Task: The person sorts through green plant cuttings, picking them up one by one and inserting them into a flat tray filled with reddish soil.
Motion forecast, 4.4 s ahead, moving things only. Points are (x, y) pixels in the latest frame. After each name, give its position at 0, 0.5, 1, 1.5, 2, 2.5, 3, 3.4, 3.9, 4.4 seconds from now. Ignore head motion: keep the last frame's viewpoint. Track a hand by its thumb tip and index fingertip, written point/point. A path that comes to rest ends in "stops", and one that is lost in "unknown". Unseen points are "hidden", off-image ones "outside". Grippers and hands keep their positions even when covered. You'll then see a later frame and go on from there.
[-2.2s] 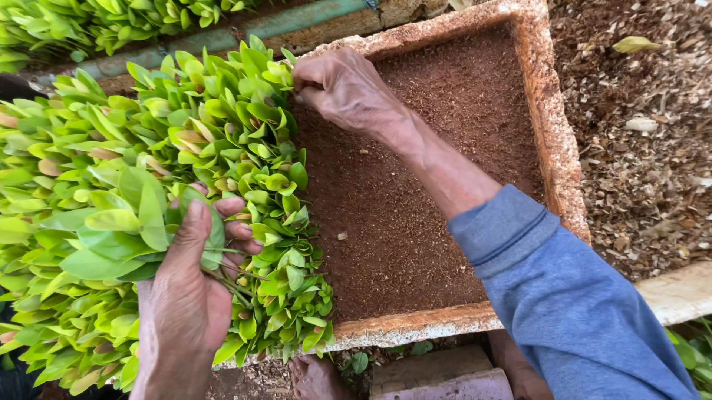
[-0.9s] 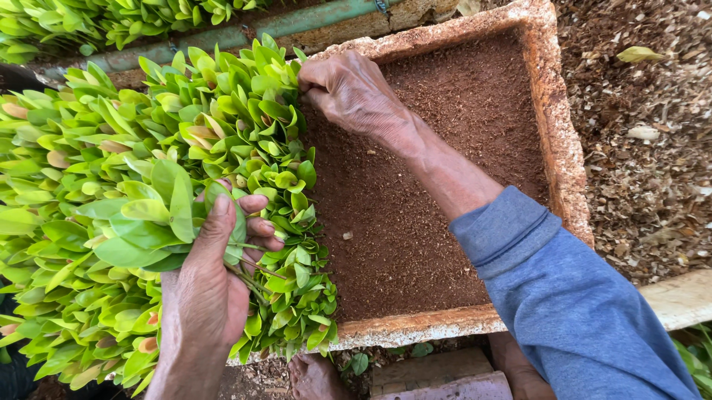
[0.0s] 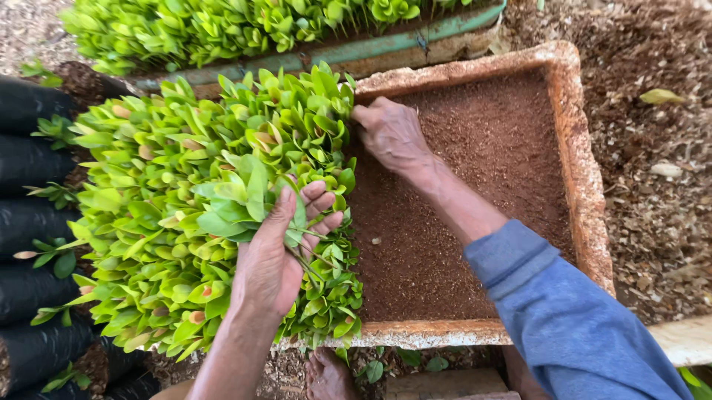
bunch of green cuttings: (250, 204) (266, 196) (254, 184) (226, 188) (234, 187) (236, 188) (241, 190) (249, 191) (253, 189) (243, 197)
green leafy cutting: hidden hidden (337, 154) (353, 102) (342, 100) (342, 102) (345, 108) stops
left hand: (291, 190)/(302, 183) (316, 197)/(313, 178) (304, 201)/(295, 188) (282, 197)/(266, 192) (289, 198)/(277, 193) (290, 200)/(280, 195) (296, 201)/(294, 198) (302, 204)/(298, 195) (306, 203)/(304, 196) (293, 201)/(298, 200)
right hand: (363, 121)/(367, 128) (329, 220)/(302, 211) (377, 157)/(366, 157) (364, 131)/(359, 126) (356, 128)/(350, 126) (358, 132)/(357, 131) (365, 133)/(366, 136) (363, 137)/(370, 139) (361, 138)/(359, 137) (364, 141)/(362, 142)

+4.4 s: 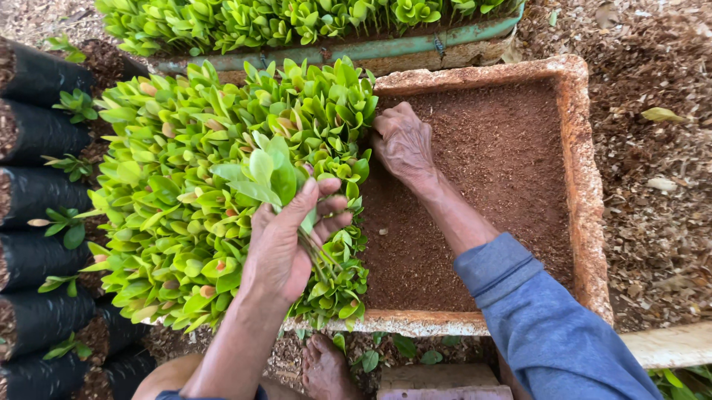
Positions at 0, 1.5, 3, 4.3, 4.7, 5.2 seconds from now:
bunch of green cuttings: (270, 176) (233, 171) (246, 179) (266, 186) (284, 186) (256, 178)
green leafy cutting: hidden (388, 109) (363, 116) (371, 121) stops
left hand: (318, 182)/(320, 183) (283, 178)/(281, 170) (291, 183)/(288, 176) (319, 185)/(328, 181) (330, 190)/(340, 185) (284, 182)/(304, 180)
right hand: (378, 136)/(377, 138) (385, 137)/(388, 134) (370, 138)/(379, 143) (378, 158)/(375, 156) (334, 236)/(328, 219) (393, 179)/(399, 166)

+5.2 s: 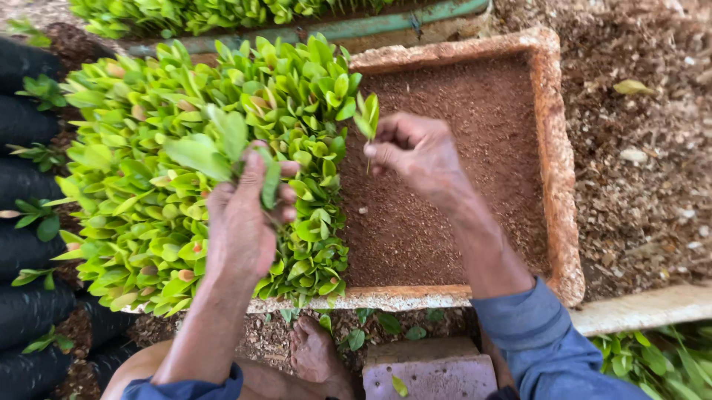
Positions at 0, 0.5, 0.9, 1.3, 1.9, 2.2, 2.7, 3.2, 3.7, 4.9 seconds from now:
bunch of green cuttings: (222, 150) (215, 155) (211, 151) (200, 153) (184, 176) (152, 187) (166, 188) (198, 177) (207, 168) (197, 160)
small yellow-green cutting: (367, 120) (412, 92) (400, 85) (391, 111) (372, 43) (363, 41) (348, 47) (348, 53) (348, 53) hidden
left hand: (251, 153)/(274, 152) (243, 163)/(256, 149) (247, 163)/(247, 149) (240, 161)/(244, 148) (223, 173)/(222, 173) (189, 186)/(194, 188) (203, 184)/(204, 182) (241, 178)/(236, 173) (251, 163)/(257, 167) (239, 163)/(251, 165)
right hand: (365, 149)/(370, 135) (398, 116)/(398, 106) (389, 115)/(390, 112) (381, 136)/(387, 132) (364, 62)/(367, 56) (359, 62)/(372, 61) (354, 68)/(364, 63) (363, 67)/(360, 77) (339, 124)/(327, 116) (337, 108)/(352, 122)

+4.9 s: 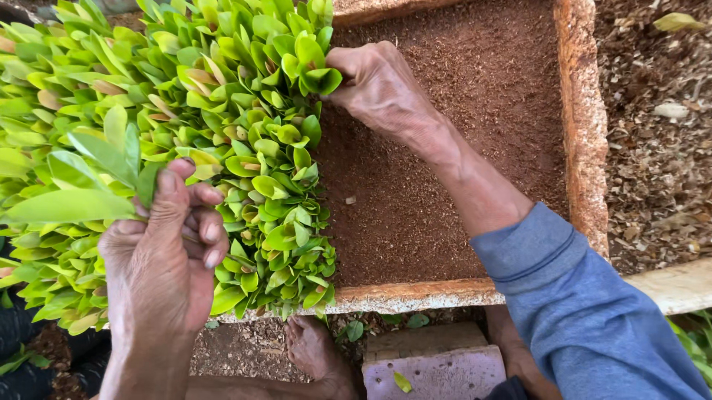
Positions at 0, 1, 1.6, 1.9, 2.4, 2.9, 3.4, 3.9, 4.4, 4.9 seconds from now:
bunch of green cuttings: (106, 178) (109, 179) (122, 186) (133, 186) (151, 204) (14, 195) (74, 187) (92, 188) (111, 191) (176, 195)
broad-leaved green cutting: hidden hidden hidden hidden hidden (385, 28) (295, 68) (282, 75) (290, 84) (290, 84)
left hand: (170, 175)/(191, 173) (177, 176)/(198, 176) (196, 187)/(215, 180) (184, 182)/(225, 169) (207, 195)/(225, 188) (48, 180)/(72, 181) (107, 183)/(134, 181) (130, 187)/(154, 184) (157, 193)/(179, 186) (212, 195)/(237, 184)
right hand: (306, 81)/(328, 98) (333, 89)/(341, 92) (351, 101)/(329, 96) (338, 106)/(328, 98) (268, 255)/(248, 252) (352, 118)/(351, 116) (321, 109)/(332, 114) (331, 98)/(329, 119) (355, 122)/(346, 126) (352, 125)/(342, 125)

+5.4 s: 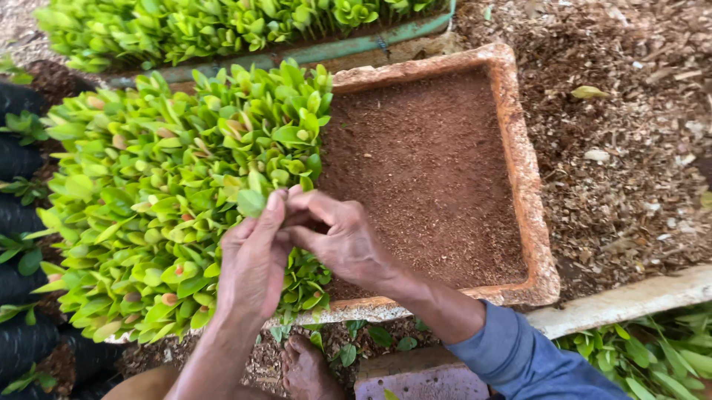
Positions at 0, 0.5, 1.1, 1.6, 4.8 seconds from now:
green leafy cutting: hidden (374, 66) (315, 70) (314, 73) hidden
left hand: (274, 199)/(294, 205) (270, 203)/(271, 186) (264, 210)/(266, 195) (265, 211)/(266, 197) unknown
right hand: (279, 231)/(274, 208) (366, 102)/(373, 105) (335, 89)/(344, 92) (337, 93)/(342, 96) outside

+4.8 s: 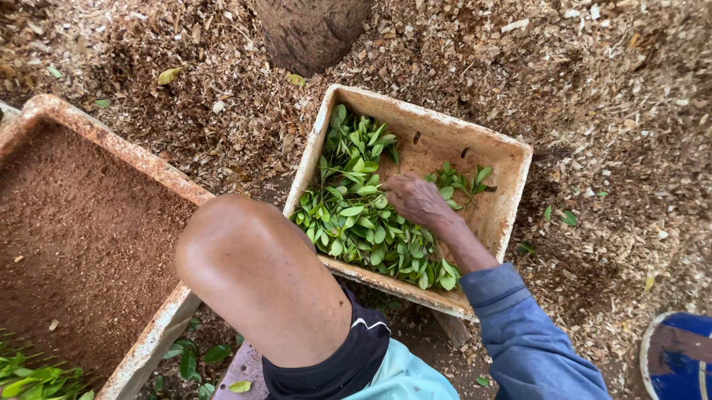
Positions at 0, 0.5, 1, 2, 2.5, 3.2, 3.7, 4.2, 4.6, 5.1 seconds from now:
small bunch of green cuttings: hidden hidden hidden (339, 284) (362, 280) (366, 298) (369, 298) (371, 297) (371, 289) (370, 284)
leafy green sprigs: hidden hidden hidden hidden hidden hidden hidden hidden (434, 215) (404, 249)
right hand: (392, 195)/(385, 192) (423, 226)/(411, 225) (426, 194)/(419, 184) (429, 219)/(426, 207) (361, 282)/(350, 258) (370, 147)/(350, 145) (389, 157)/(359, 149) (424, 161)/(420, 148) (425, 221)/(424, 220) (406, 258)/(408, 232)

